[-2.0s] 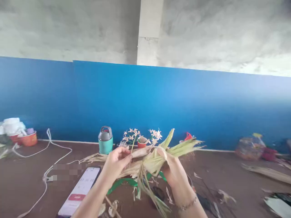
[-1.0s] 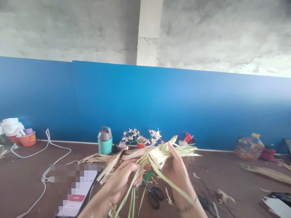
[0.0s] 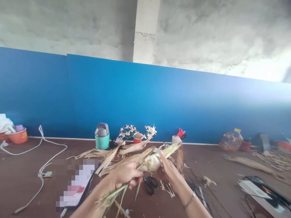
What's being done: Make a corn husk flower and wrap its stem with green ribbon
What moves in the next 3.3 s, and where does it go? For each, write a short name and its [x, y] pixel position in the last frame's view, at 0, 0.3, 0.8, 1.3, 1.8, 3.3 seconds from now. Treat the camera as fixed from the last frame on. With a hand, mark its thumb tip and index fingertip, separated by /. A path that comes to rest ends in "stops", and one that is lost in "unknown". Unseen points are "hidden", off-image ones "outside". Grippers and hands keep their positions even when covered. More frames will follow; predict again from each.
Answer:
ear of corn in pale green husk: [161, 156] [152, 162] [149, 164] [142, 160] stops
bunch of green husk leaves: [119, 189] [117, 193] [113, 197] [111, 193] [112, 195] [113, 187]
black-handled scissors: [148, 182] [150, 184] [154, 191] [154, 196] [140, 181] [142, 185]
left hand: [143, 176]/[146, 175] [142, 173]/[144, 175] [133, 171]/[134, 175] [132, 167]/[132, 172] [133, 173]/[133, 177] [126, 166]/[127, 169]

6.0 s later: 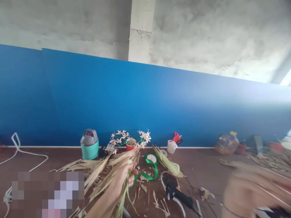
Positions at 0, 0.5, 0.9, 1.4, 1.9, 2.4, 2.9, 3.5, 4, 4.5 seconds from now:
bunch of green husk leaves: [125, 189] [139, 188] [141, 188] [147, 180] [152, 171] [155, 172] [158, 165] [161, 158] stops
thin pale husk strip: hidden hidden hidden [137, 172] [131, 171] [129, 175] [129, 177] [133, 171] [133, 167] [131, 167]

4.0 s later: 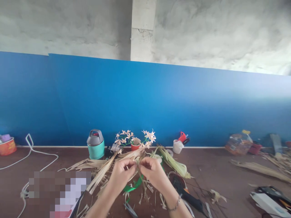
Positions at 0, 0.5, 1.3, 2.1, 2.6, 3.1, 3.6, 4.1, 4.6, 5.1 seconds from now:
thin pale husk strip: [138, 167] [136, 167] [134, 155] [126, 182] [129, 183] [129, 180] [128, 184] [130, 190] [134, 189] [132, 185]
left hand: [137, 165]/[138, 170] [134, 166]/[134, 171] [129, 154]/[128, 158] [126, 176]/[126, 181] [128, 179]/[131, 179] [129, 181]/[133, 179] [132, 198]/[132, 210] [131, 193]/[131, 202] [129, 192]/[137, 183] [131, 186]/[133, 184]
right hand: [140, 168]/[141, 171] [140, 166]/[138, 171] [144, 161]/[140, 160] [131, 183]/[130, 193] [134, 184]/[132, 194] [133, 184]/[132, 192] [134, 192]/[130, 193] [135, 191]/[132, 195] [133, 192]/[135, 197] [136, 191]/[133, 193]

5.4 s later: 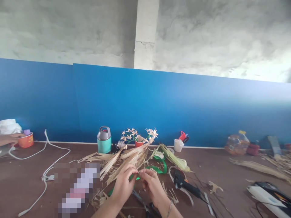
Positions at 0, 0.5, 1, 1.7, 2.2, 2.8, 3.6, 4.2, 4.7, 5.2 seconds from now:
thin pale husk strip: [138, 173] [138, 170] [137, 169] [140, 167] [139, 171] [139, 169] [138, 169] [142, 168] [140, 171] [139, 171]
left hand: [136, 173]/[139, 175] [136, 173]/[137, 179] [131, 166]/[129, 173] [129, 167]/[131, 163] [136, 173]/[139, 176] [137, 170]/[139, 172] [139, 169]/[141, 174] [141, 172]/[143, 173] [141, 170]/[141, 181] [141, 172]/[142, 179]
right hand: [139, 172]/[141, 177] [140, 176]/[137, 173] [143, 169]/[140, 169] [144, 167]/[144, 171] [142, 173]/[140, 177] [143, 169]/[142, 173] [140, 171]/[137, 169] [144, 167]/[143, 173] [141, 169]/[141, 173] [142, 170]/[142, 173]

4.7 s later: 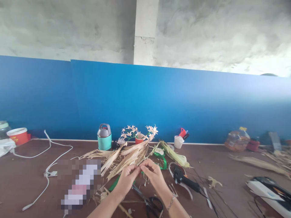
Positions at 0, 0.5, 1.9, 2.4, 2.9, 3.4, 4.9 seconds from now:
left hand: [141, 166]/[141, 176] [141, 168]/[142, 174] [136, 166]/[137, 170] [137, 168]/[139, 171] [140, 168]/[142, 172] [142, 169]/[142, 178] [141, 171]/[142, 175]

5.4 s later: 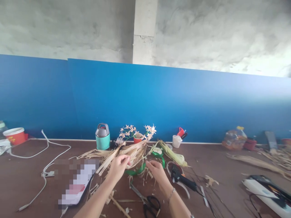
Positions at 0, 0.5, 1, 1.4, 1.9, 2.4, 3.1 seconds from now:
thin pale husk strip: [137, 161] [144, 167] [144, 160] [144, 162] [144, 159] [141, 161] [143, 162]
left hand: [130, 158]/[132, 163] [141, 165]/[141, 168] [141, 162]/[142, 164] [142, 166]/[141, 174] [140, 161]/[140, 168] unknown
right hand: [146, 160]/[148, 170] [148, 174]/[151, 179] [146, 159]/[145, 162] [146, 159]/[150, 167] [150, 157]/[152, 164] [142, 167]/[141, 172] [144, 162]/[143, 169]

